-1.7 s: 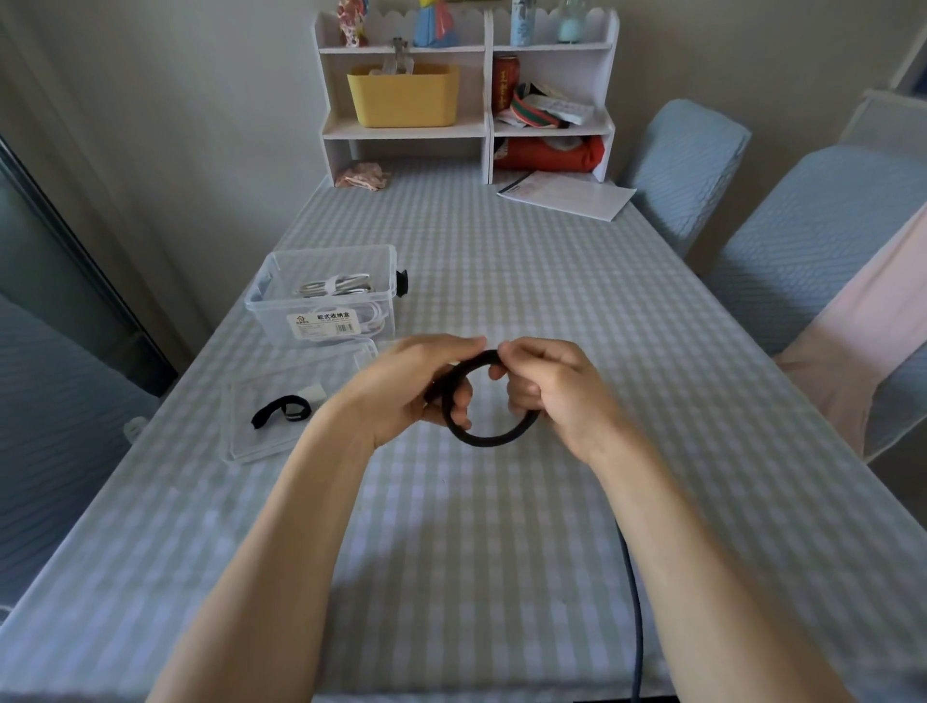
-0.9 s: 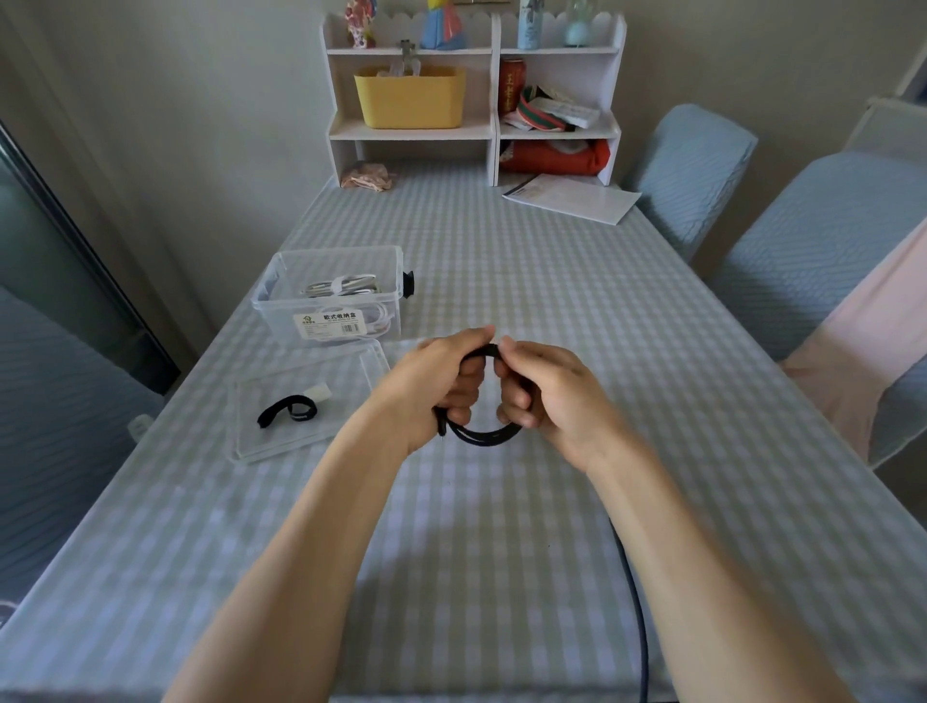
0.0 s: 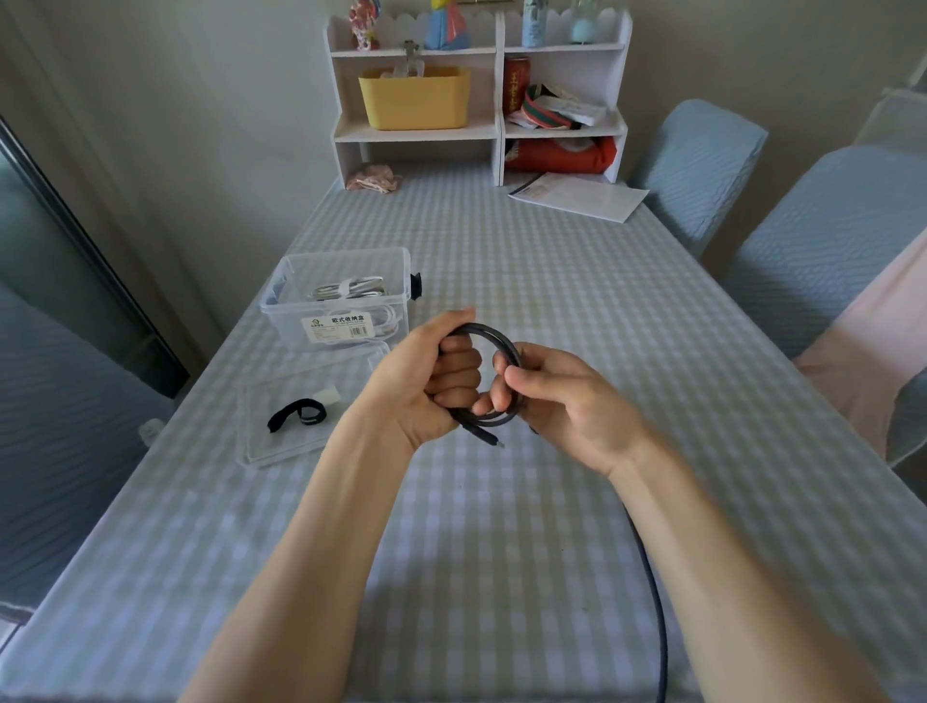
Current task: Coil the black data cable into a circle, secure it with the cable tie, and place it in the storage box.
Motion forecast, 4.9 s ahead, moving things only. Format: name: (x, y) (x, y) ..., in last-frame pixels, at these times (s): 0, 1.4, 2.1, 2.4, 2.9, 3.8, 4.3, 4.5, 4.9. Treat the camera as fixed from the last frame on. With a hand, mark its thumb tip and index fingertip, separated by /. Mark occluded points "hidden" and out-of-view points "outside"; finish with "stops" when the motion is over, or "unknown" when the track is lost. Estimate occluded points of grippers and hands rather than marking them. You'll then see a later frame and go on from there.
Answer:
black data cable: (478, 377) (444, 351) (432, 380) (441, 437) (461, 418) (477, 405) (462, 405) (463, 403) (471, 408)
left hand: (476, 315)/(443, 350) (419, 299)/(394, 337) (403, 308)/(369, 357) (412, 356)/(377, 413) (415, 354)/(402, 412) (452, 348)/(436, 392) (438, 361)/(420, 391) (440, 354)/(426, 384) (449, 343)/(446, 388)
right hand: (501, 373)/(498, 381) (506, 370)/(507, 393) (494, 416)/(481, 448) (493, 499)/(500, 518) (482, 425)/(456, 447) (502, 362)/(491, 404) (500, 364)/(458, 407) (498, 372)/(476, 405) (498, 369)/(478, 398)

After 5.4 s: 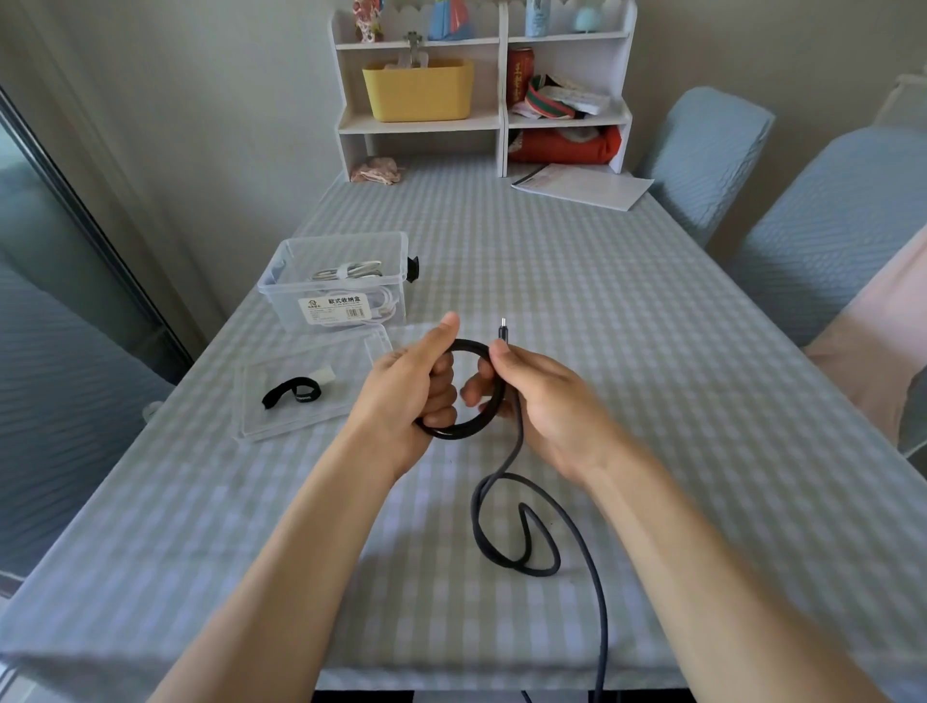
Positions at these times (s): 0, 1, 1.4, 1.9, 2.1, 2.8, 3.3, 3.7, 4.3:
black data cable: (463, 388) (489, 412) (487, 421) (466, 418) (461, 419) (460, 428) (446, 382) (415, 379) (418, 381)
left hand: (457, 318)/(427, 369) (447, 383)/(481, 356) (445, 386)/(449, 374) (429, 394)/(453, 405) (465, 388)/(459, 408) (441, 361)/(463, 415) (439, 323)/(417, 360) (388, 331)/(377, 363) (387, 334)/(375, 370)
right hand: (488, 342)/(474, 380) (476, 356)/(492, 400) (481, 369)/(469, 410) (489, 389)/(461, 412) (478, 373)/(456, 396) (475, 373)/(457, 408) (476, 365)/(475, 370) (519, 388)/(511, 391) (577, 383)/(561, 393)

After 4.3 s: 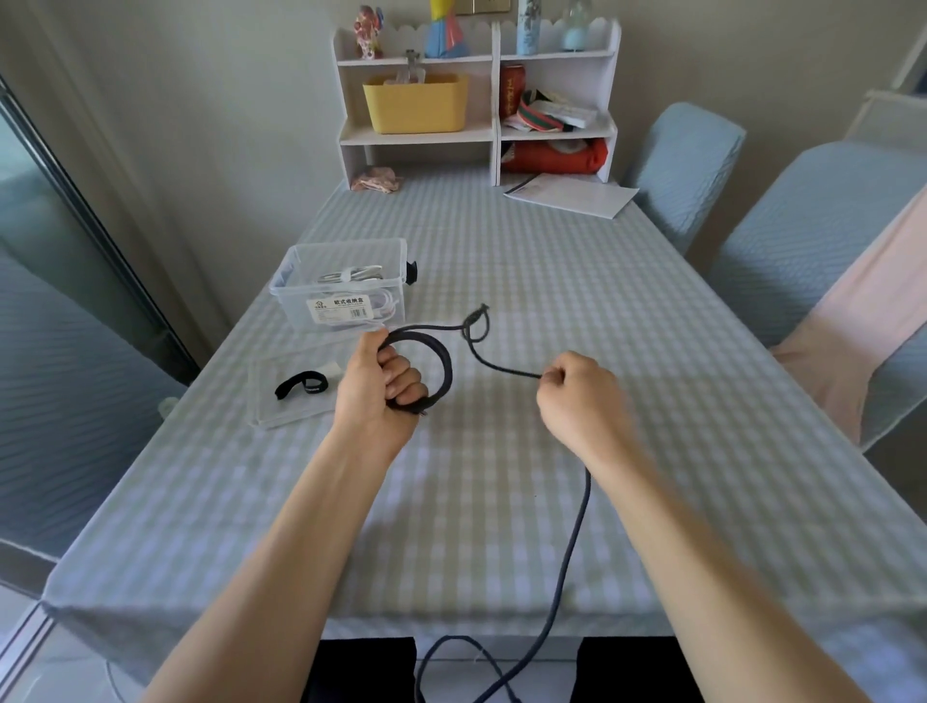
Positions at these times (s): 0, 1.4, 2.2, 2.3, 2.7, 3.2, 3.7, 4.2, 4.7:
black data cable: (417, 371) (407, 371) (422, 380) (426, 383) (413, 377) (401, 386) (371, 447) (361, 444) (402, 421)
left hand: (389, 329)/(379, 360) (379, 330)/(364, 368) (400, 341)/(381, 370) (403, 345)/(383, 374) (386, 334)/(366, 371) (375, 339)/(353, 377) (338, 394)/(309, 448) (334, 393)/(298, 439) (395, 363)/(351, 395)
right hand: (559, 373)/(545, 383) (561, 356)/(539, 361) (553, 376)/(554, 354) (531, 355)/(516, 324) (454, 371)/(436, 378) (528, 393)/(503, 411) (697, 478)/(655, 487) (621, 460)/(588, 484) (502, 466)/(462, 451)

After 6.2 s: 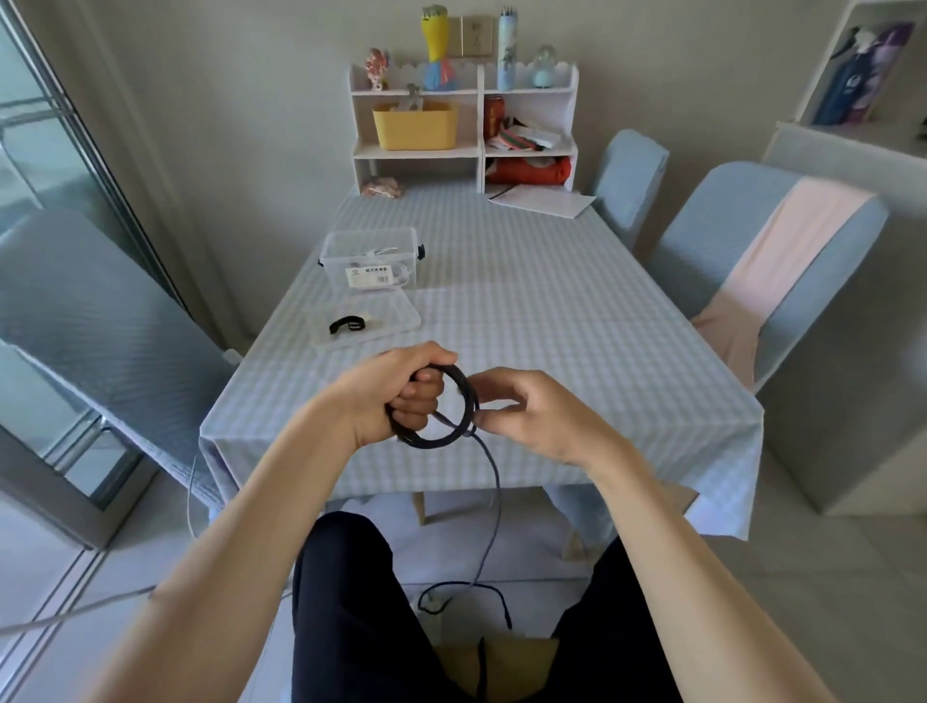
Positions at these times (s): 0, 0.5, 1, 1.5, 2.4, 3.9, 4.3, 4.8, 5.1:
black data cable: (435, 404) (418, 394) (418, 370) (408, 369) (408, 346) (416, 343) (424, 357) (432, 360) (427, 343)
left hand: (451, 360)/(417, 373) (423, 351)/(393, 367) (415, 328)/(390, 349) (408, 331)/(379, 347) (406, 312)/(382, 330) (416, 310)/(394, 325) (417, 332)/(400, 345) (434, 327)/(412, 340) (436, 307)/(412, 321)
right hand: (469, 419)/(457, 398) (466, 425)/(465, 436) (490, 392)/(482, 398) (473, 380)/(490, 378) (486, 406)/(488, 398) (500, 351)/(505, 358) (522, 341)/(509, 344) (493, 361)/(495, 356) (475, 335)/(475, 346)

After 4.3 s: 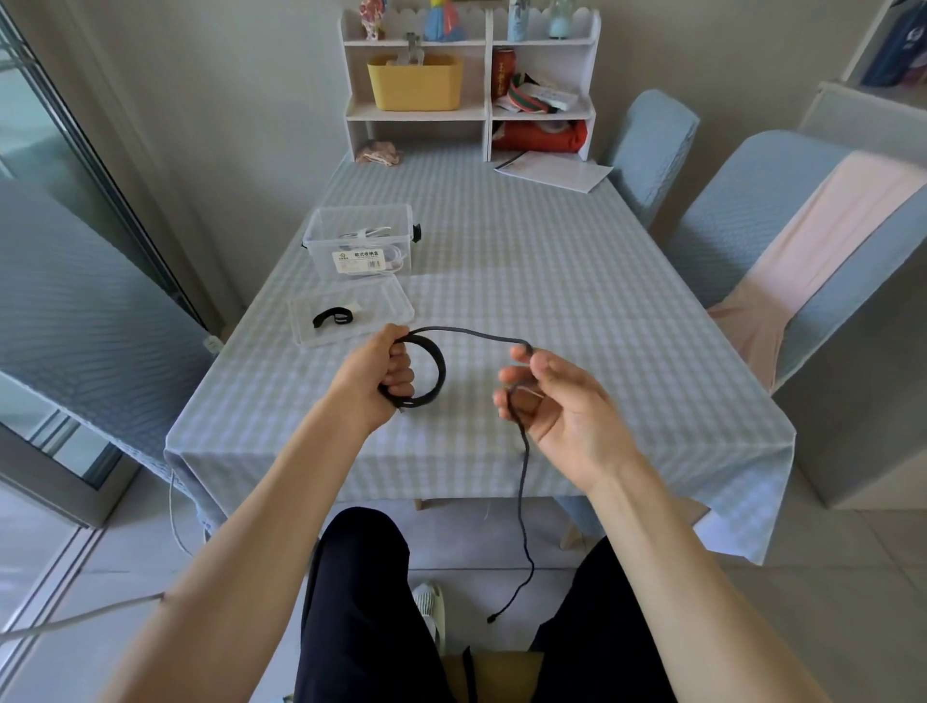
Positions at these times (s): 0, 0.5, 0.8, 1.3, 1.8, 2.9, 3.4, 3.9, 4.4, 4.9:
black data cable: (413, 370) (422, 370) (416, 354) (410, 328) (445, 339) (458, 291) (438, 282) (422, 267) (453, 277) (434, 283)
left hand: (407, 334)/(387, 352) (426, 331)/(400, 347) (428, 309)/(399, 327) (412, 284)/(386, 305) (444, 288)/(422, 315) (450, 264)/(451, 274) (429, 250)/(415, 266) (396, 248)/(395, 265) (432, 249)/(435, 267) (417, 255)/(402, 275)
right hand: (525, 359)/(509, 361) (491, 373)/(494, 366) (471, 347)/(471, 359) (501, 306)/(488, 336) (453, 317)/(460, 315) (466, 262)/(461, 279) (451, 286)/(444, 290) (448, 286)/(436, 312) (481, 257)/(466, 273) (467, 264)/(441, 280)

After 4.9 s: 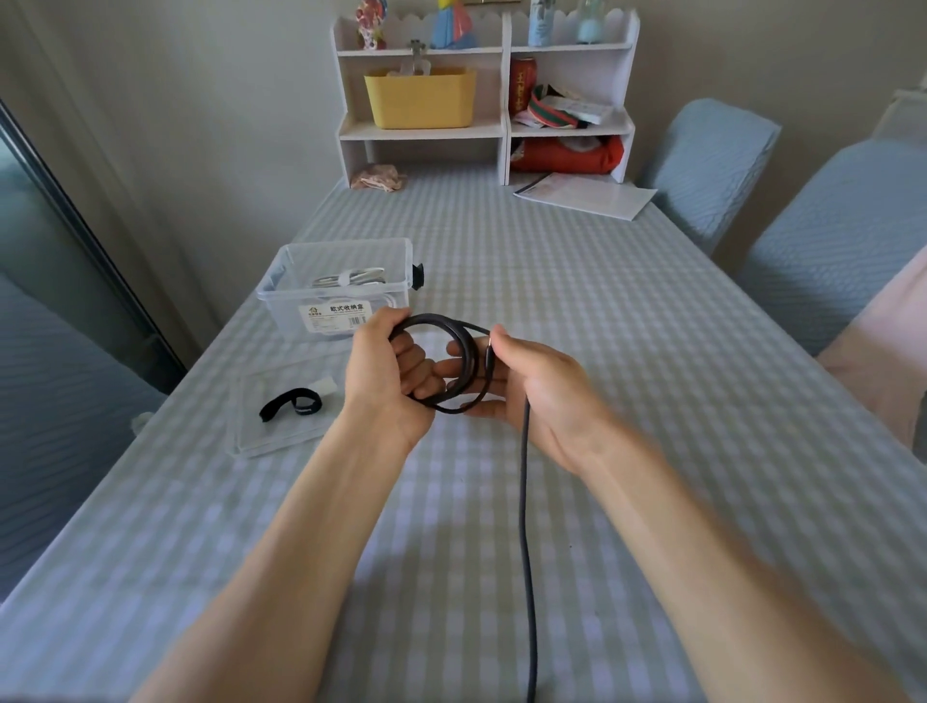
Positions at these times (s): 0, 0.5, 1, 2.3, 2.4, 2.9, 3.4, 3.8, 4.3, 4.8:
black data cable: (440, 359) (428, 365) (437, 349) (468, 380) (462, 375) (460, 380) (467, 373) (482, 395) (479, 400) (421, 376)
left hand: (414, 315)/(390, 349) (418, 315)/(386, 333) (418, 303)/(390, 337) (453, 313)/(442, 338) (443, 312)/(431, 335) (462, 315)/(432, 341) (461, 310)/(446, 351) (485, 317)/(462, 367) (492, 328)/(469, 372) (418, 316)/(395, 347)
right hand: (492, 331)/(451, 352) (496, 339)/(474, 346) (481, 364)/(454, 400) (475, 347)/(480, 378) (478, 342)/(473, 368) (478, 356)/(457, 367) (480, 338)/(476, 368) (481, 337)/(491, 377) (477, 346)/(478, 383) (479, 362)/(485, 399)

